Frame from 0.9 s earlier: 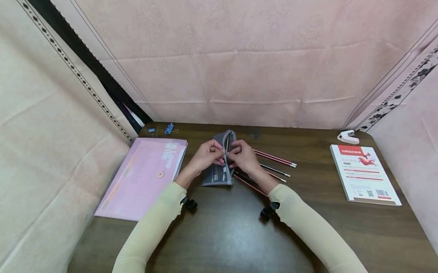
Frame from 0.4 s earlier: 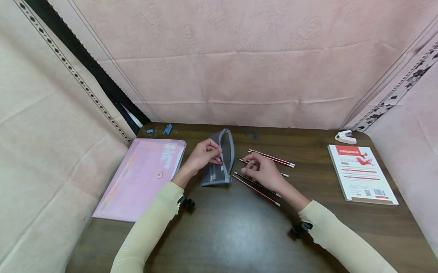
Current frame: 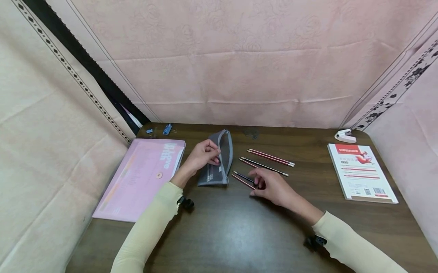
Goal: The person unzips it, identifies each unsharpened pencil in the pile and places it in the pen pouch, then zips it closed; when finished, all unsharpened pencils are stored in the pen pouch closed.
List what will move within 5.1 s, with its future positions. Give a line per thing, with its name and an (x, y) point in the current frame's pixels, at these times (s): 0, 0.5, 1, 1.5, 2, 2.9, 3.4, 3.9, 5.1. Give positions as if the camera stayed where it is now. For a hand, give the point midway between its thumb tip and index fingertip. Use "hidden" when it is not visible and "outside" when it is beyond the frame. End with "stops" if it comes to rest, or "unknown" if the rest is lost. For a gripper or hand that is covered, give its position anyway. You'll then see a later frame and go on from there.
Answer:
red striped unsharpened pencil: (255, 190) (255, 189) (255, 189) (255, 189) (251, 169) (233, 144) (227, 151) (225, 155) hidden
right hand: (248, 184) (249, 186) (250, 188) (251, 187) (247, 165) (231, 144) (224, 152) (224, 154) (234, 174)

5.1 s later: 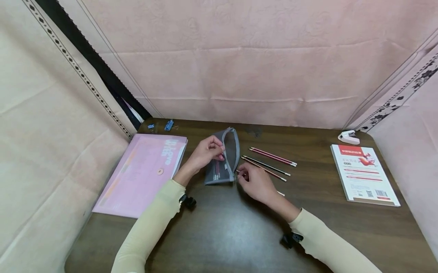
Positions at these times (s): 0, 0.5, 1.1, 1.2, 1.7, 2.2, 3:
left hand: (221, 147) (222, 146) (224, 176) (224, 178) (224, 173) (222, 174) (216, 189)
right hand: (236, 173) (233, 175) (231, 171) (229, 173) (229, 170) (234, 163) (243, 133)

